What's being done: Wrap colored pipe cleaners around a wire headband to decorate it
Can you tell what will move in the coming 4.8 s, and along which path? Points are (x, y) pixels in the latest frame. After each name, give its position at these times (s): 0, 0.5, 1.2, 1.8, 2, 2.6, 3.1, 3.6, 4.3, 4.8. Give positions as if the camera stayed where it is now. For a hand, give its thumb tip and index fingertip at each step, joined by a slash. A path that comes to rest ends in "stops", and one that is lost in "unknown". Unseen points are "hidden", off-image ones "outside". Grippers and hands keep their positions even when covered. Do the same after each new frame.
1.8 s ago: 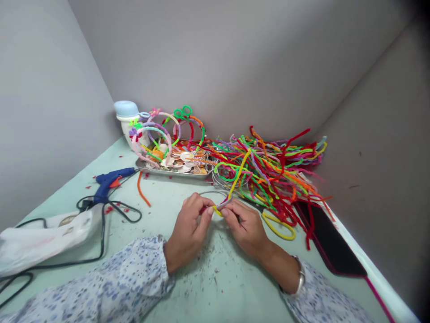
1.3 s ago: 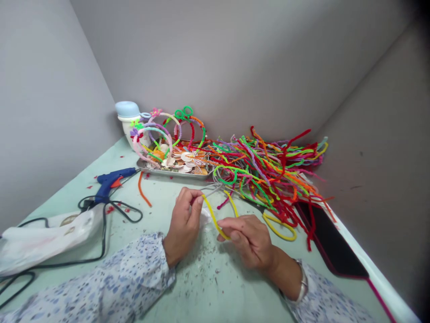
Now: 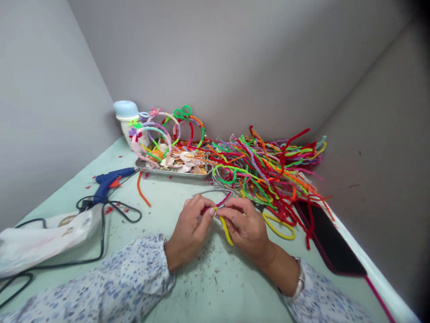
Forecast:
wire headband with green and pink wrapping: (218, 197) (216, 198) (216, 198) (214, 199) (214, 199) (215, 200) (214, 200) (210, 187) (218, 204) (213, 200)
yellow pipe cleaner: (227, 233) (230, 229) (232, 226) (233, 227) (233, 227) (234, 225) (235, 227) (226, 206) (241, 204) (250, 215)
left hand: (213, 208)/(217, 213) (214, 209)/(217, 214) (216, 212)/(219, 217) (216, 217)/(217, 219) (216, 218)/(216, 220) (215, 218)/(214, 220) (214, 218)/(213, 222) (199, 198)/(199, 205) (210, 219)/(211, 224) (214, 216)/(210, 223)
right hand: (227, 215)/(217, 213) (226, 213)/(219, 210) (226, 213)/(220, 211) (223, 213)/(220, 216) (222, 213)/(220, 217) (221, 213)/(219, 216) (220, 214)/(218, 216) (231, 236)/(229, 224) (232, 219)/(225, 204) (224, 215)/(216, 208)

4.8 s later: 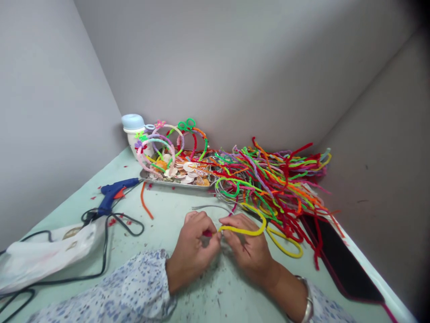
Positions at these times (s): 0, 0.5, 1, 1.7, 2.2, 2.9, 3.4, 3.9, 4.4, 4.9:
wire headband with green and pink wrapping: (216, 215) (215, 218) (215, 216) (216, 216) (219, 220) (220, 221) stops
yellow pipe cleaner: (254, 232) (233, 210) (234, 210) (234, 203) (238, 207) (236, 191) (240, 197) (242, 198) (243, 201) (244, 204)
left hand: (217, 232)/(214, 240) (211, 227)/(209, 238) (212, 227)/(210, 237) (215, 224)/(213, 230) (215, 227)/(220, 229) (218, 227)/(221, 223) (218, 226)/(221, 223) (218, 226)/(220, 226) (218, 226)/(220, 224) (217, 227)/(220, 230)

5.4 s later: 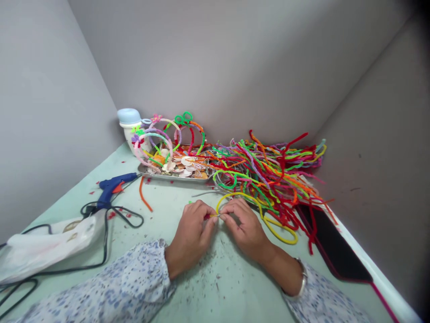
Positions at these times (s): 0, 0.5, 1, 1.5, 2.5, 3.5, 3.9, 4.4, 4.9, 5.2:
wire headband with green and pink wrapping: (218, 214) (218, 214) (217, 214) (218, 213) (216, 197) (214, 193) (211, 193) (209, 186) (216, 191) (219, 196)
yellow pipe cleaner: (241, 194) (241, 195) (241, 195) (241, 195) (227, 192) (242, 216) (227, 227) (241, 222) (259, 233) (264, 256)
left hand: (216, 218)/(217, 221) (214, 216)/(216, 223) (215, 215)/(218, 220) (213, 214)/(217, 220) (209, 209)/(212, 213) (208, 208)/(212, 213) (206, 206)/(211, 211) (199, 198)/(203, 202) (207, 206)/(211, 210) (212, 214)/(216, 219)
right hand: (224, 214)/(222, 218) (224, 215)/(221, 218) (224, 213)/(221, 216) (224, 214)/(222, 215) (220, 220)/(216, 216) (212, 241)/(215, 240) (203, 284)/(211, 277) outside/(207, 298) (222, 218)/(218, 216) (223, 221)/(215, 219)

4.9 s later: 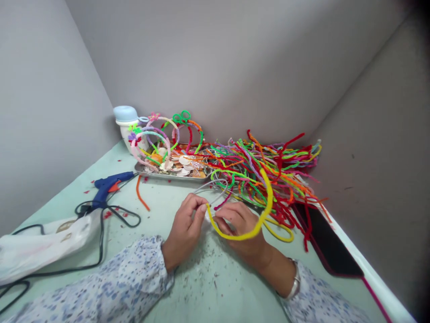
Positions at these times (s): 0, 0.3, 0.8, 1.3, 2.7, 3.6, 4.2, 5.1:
wire headband with green and pink wrapping: (214, 190) (217, 195) (213, 209) (213, 207) (213, 205) (211, 206) (209, 211) (210, 214)
yellow pipe cleaner: (257, 231) (261, 254) (262, 236) (260, 216) (256, 201) (255, 199) (259, 202) (252, 198)
left hand: (205, 205)/(208, 209) (210, 213)/(214, 218) (211, 215)/(214, 217) (211, 214)/(215, 218) (213, 215)/(215, 221) (211, 215)/(214, 222) (216, 214)/(219, 233) (214, 215)/(209, 229)
right hand: (220, 217)/(216, 215) (220, 219)/(213, 218) (228, 216)/(220, 215) (226, 217)/(221, 211) (224, 211)/(220, 215) (220, 213)/(218, 221) (228, 215)/(225, 223) (220, 217)/(218, 227)

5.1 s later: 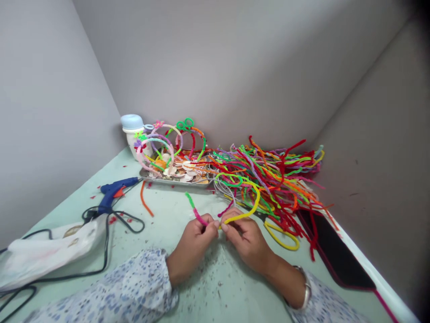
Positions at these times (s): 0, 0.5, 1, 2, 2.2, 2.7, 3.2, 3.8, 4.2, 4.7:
yellow pipe cleaner: (255, 205) (256, 206) (253, 205) (247, 221) (252, 226) (250, 218) (253, 208) (257, 205) stops
left hand: (218, 221)/(213, 236) (217, 222)/(211, 236) (218, 225)/(212, 236) (216, 218)/(213, 233) (214, 217)/(212, 228) (216, 217)/(212, 231) (216, 219)/(217, 229) stops
right hand: (224, 223)/(222, 233) (224, 225)/(223, 235) (223, 227)/(217, 230) (225, 232)/(218, 230) (225, 235)/(215, 235) (226, 227)/(217, 220) stops

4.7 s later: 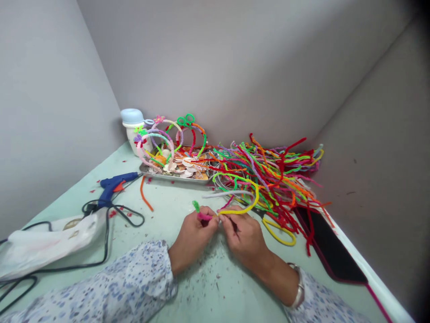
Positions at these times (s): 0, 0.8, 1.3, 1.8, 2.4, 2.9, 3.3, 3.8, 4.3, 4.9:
wire headband with green and pink wrapping: (215, 215) (217, 217) (209, 205) (205, 202) (203, 197) (209, 205) (216, 212) (219, 212) (218, 213) (213, 214)
yellow pipe cleaner: (255, 199) (268, 217) (214, 171) (208, 158) (203, 158) (216, 160) (249, 191) (252, 186) (254, 195) (231, 205)
kinked light green pipe cleaner: hidden (255, 201) (243, 203) (250, 202) (254, 137) (260, 160) stops
right hand: (225, 218)/(218, 216) (224, 223)/(216, 214) (231, 221)/(225, 213) (229, 211)/(225, 211) (259, 139)/(256, 138) (225, 201)/(223, 198) (219, 212)/(215, 214) (222, 212)/(214, 209) (223, 213)/(215, 210) (223, 210)/(220, 223)

